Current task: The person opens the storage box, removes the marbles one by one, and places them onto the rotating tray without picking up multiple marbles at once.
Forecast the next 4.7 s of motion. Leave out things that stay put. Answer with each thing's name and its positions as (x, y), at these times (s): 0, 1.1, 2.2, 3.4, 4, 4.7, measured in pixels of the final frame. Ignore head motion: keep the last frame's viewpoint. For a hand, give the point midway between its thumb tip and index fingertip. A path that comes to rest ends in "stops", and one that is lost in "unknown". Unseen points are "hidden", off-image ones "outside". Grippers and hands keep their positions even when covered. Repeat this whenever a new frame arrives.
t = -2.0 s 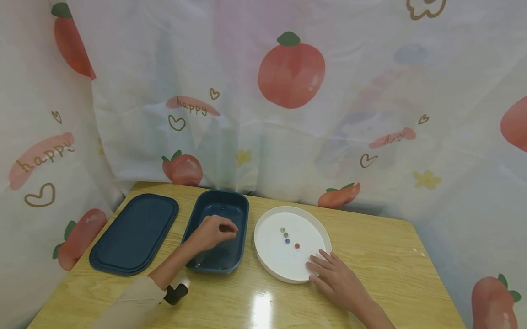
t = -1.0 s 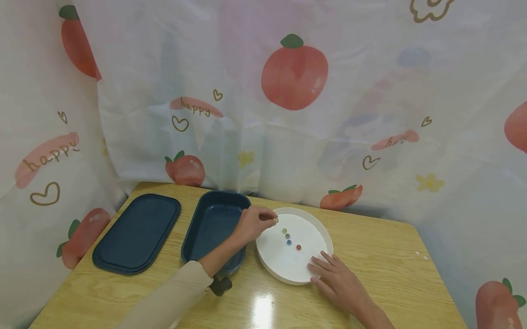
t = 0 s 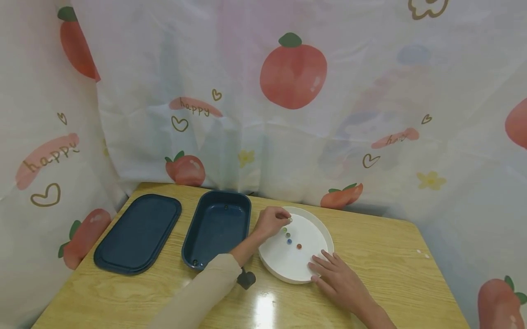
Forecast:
left hand: (299, 219) (298, 224) (299, 227) (299, 219) (252, 230) (240, 264)

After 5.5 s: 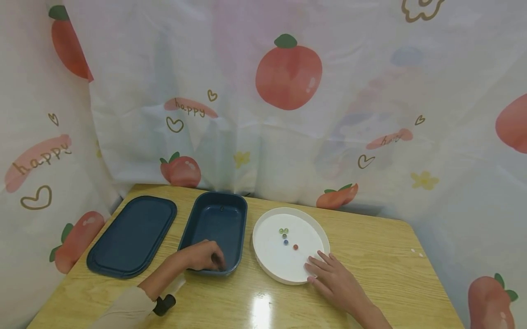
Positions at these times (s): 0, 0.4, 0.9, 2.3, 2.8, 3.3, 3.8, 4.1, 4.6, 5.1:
teal green glass marble: hidden hidden (226, 250) (271, 228) (287, 233) (290, 233) stops
left hand: (231, 270) (231, 267) (236, 250) (280, 226) (296, 231) (299, 231) stops

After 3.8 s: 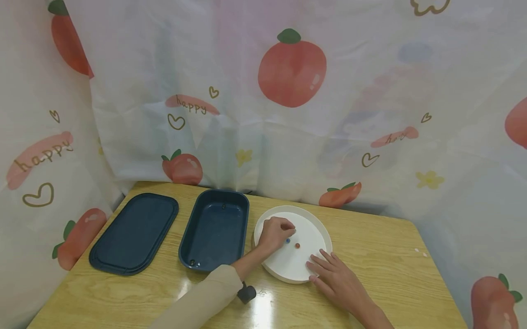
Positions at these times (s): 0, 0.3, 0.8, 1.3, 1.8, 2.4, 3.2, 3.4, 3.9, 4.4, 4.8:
left hand: (304, 229) (304, 229) (304, 231) (304, 232) (303, 232) (302, 232) (303, 222) (296, 219) (258, 222) (239, 241) (240, 252)

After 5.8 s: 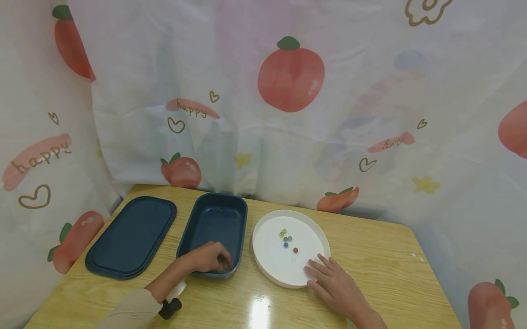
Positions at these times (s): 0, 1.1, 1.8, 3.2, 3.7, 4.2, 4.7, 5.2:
blue-green glass marble: hidden hidden (253, 234) (282, 232) (287, 231) stops
left hand: (237, 270) (241, 261) (263, 234) (291, 232) stops

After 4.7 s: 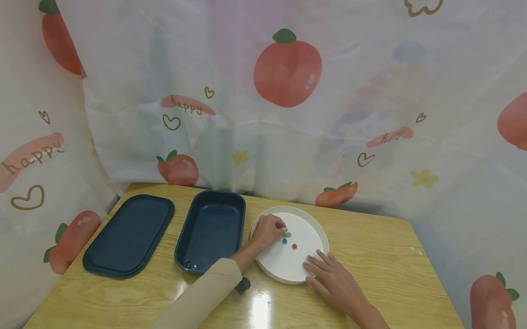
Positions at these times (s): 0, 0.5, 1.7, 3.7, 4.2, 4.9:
dark olive glass marble: (189, 264) (189, 264) hidden hidden hidden (216, 228)
left hand: (294, 228) (293, 228) (282, 217) unknown

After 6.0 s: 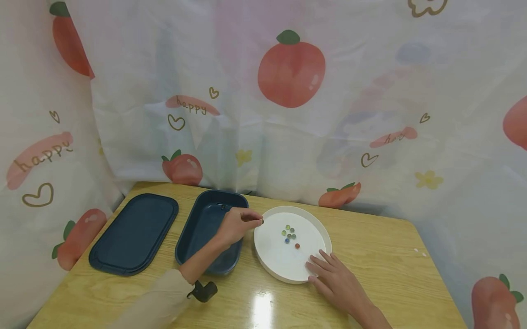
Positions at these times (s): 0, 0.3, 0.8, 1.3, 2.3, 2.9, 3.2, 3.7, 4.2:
dark olive glass marble: (263, 221) (273, 220) (284, 219) (284, 221) (285, 226) stops
left hand: (272, 220) (283, 219) (293, 219) (293, 220) (295, 225) (295, 226) (295, 227) (293, 212) (261, 193)

